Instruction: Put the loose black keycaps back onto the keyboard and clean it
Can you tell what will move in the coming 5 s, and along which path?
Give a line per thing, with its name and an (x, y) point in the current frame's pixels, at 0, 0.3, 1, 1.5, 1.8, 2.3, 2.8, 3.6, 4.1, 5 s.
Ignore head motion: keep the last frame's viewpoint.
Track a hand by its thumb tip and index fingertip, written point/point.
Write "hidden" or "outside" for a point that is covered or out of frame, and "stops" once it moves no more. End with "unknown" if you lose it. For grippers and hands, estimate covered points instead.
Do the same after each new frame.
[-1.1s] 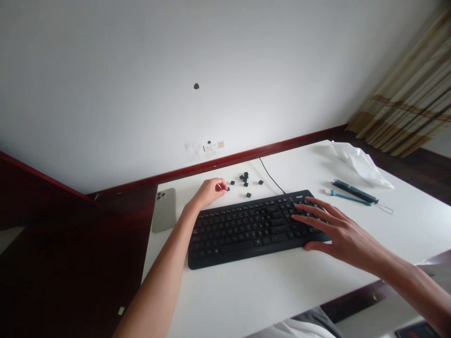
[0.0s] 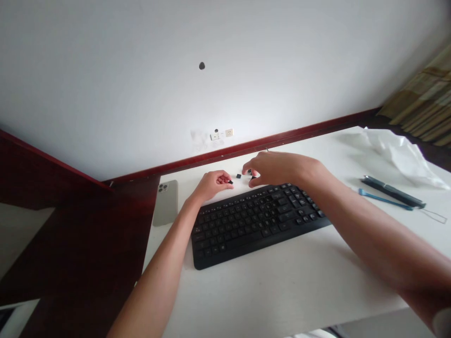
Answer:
black keycap: (271, 177) (271, 177) (271, 177) (271, 177) (271, 177) (271, 177) (271, 177) (271, 177) (269, 176) (242, 168)
left hand: (235, 187)/(231, 182) (232, 186)/(228, 180) (227, 186)/(233, 185) (230, 187)/(232, 181) (232, 187)/(231, 186) (231, 190)/(231, 177) (231, 187)/(229, 182) (231, 186)/(229, 182) (231, 187)/(228, 182) (235, 169)/(234, 170)
right hand: (251, 183)/(244, 176) (258, 182)/(251, 176) (255, 182)/(245, 180) (260, 178)/(249, 178) (260, 171)/(252, 174) (261, 172)/(257, 173) (260, 169)/(253, 173) (274, 171)/(272, 169) (267, 180)/(270, 174) (245, 170)/(232, 165)

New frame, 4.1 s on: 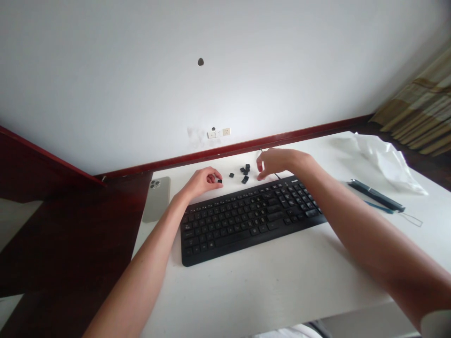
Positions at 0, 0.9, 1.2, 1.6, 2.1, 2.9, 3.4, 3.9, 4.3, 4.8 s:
black keycap: (261, 176) (235, 167) (229, 170) (228, 170) (228, 182) (225, 183) (254, 185) (267, 197) (263, 201) (264, 201)
left hand: (224, 186)/(221, 180) (227, 168)/(227, 169) (230, 171)/(228, 170) (229, 172)/(228, 171) (222, 187)/(220, 181) (225, 189)/(223, 186) stops
right hand: (259, 180)/(262, 174) (238, 169)/(225, 163) (231, 173)/(226, 170) (232, 174)/(222, 172) (232, 181)/(225, 179) (228, 184)/(222, 183) (258, 185)/(251, 180) (269, 201)/(260, 197) (268, 201)/(264, 205) (268, 202)/(260, 199)

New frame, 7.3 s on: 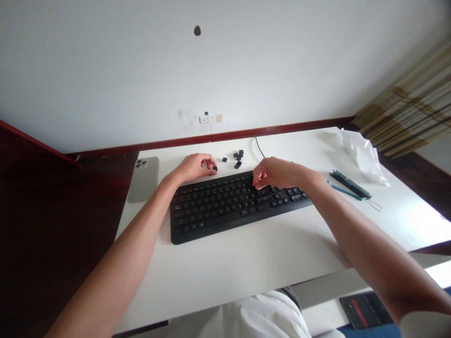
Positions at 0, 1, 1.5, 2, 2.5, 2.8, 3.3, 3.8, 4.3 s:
black keycap: (215, 169) (230, 161) (239, 163) (241, 162) (243, 170) (245, 177) (250, 190) stops
left hand: (218, 174)/(215, 170) (233, 165)/(232, 161) (241, 168)/(240, 156) (243, 168)/(245, 152) (247, 175)/(245, 151) (234, 172)/(233, 154) (211, 162)/(212, 157) stops
right hand: (258, 187)/(257, 189) (253, 157)/(254, 158) (250, 158)/(246, 162) (244, 161)/(242, 162) (250, 170)/(242, 173) (251, 176)/(244, 177) (253, 188)/(251, 192) stops

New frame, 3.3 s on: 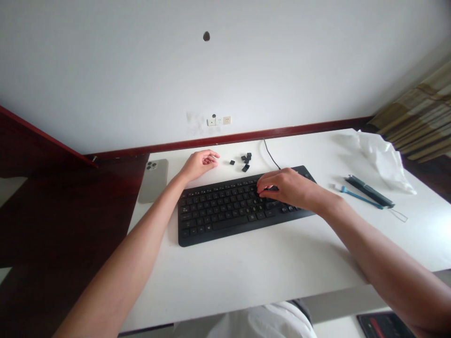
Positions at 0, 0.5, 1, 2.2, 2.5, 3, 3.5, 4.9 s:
black keycap: (245, 168) (245, 168) (245, 168) (245, 168) (245, 168) (245, 167) (236, 172) (236, 172)
right hand: (261, 192)/(259, 196) (263, 195)/(258, 195) (263, 193)/(260, 197) (258, 189)/(255, 192) (252, 146)/(246, 147) (248, 170)/(240, 168) (241, 167)/(233, 167) (260, 164)/(261, 163)

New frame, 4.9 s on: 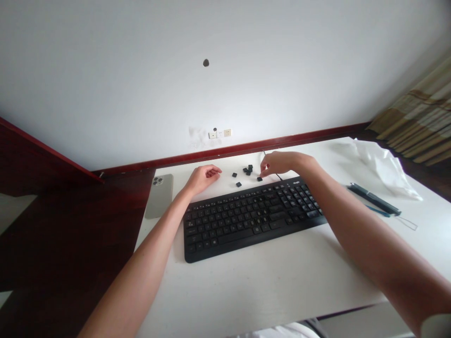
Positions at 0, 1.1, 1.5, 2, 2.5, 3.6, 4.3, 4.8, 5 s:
black keycap: (238, 184) (238, 184) (238, 184) (257, 192) (257, 195) (267, 205) (260, 195) (259, 197) (257, 198)
right hand: (262, 176)/(263, 175) (249, 176)/(250, 173) (241, 186)/(238, 184) (259, 193)/(256, 192) (261, 197)/(256, 194) (268, 213)/(263, 208) (266, 196)/(257, 195) (262, 197)/(260, 199) (261, 199)/(257, 198)

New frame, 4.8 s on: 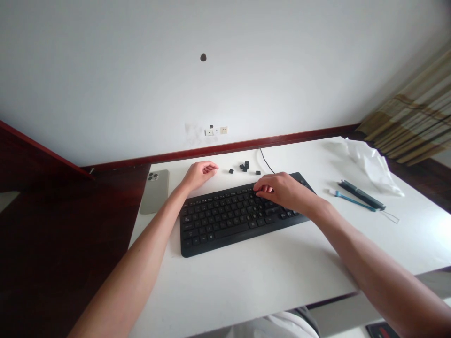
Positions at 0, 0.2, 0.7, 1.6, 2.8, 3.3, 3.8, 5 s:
black keycap: (231, 171) (231, 171) (231, 171) (225, 175) (222, 174) stops
left hand: (217, 171)/(218, 170) (217, 171)/(218, 170) (226, 176)/(232, 170) (223, 176)/(225, 177) (220, 176)/(221, 176) stops
right hand: (258, 193)/(256, 194) (257, 195)/(253, 194) (261, 192)/(255, 191) (260, 192)/(254, 192) (256, 195)/(251, 198) (255, 195)/(252, 200) (260, 197)/(260, 207) (253, 156)/(246, 159)

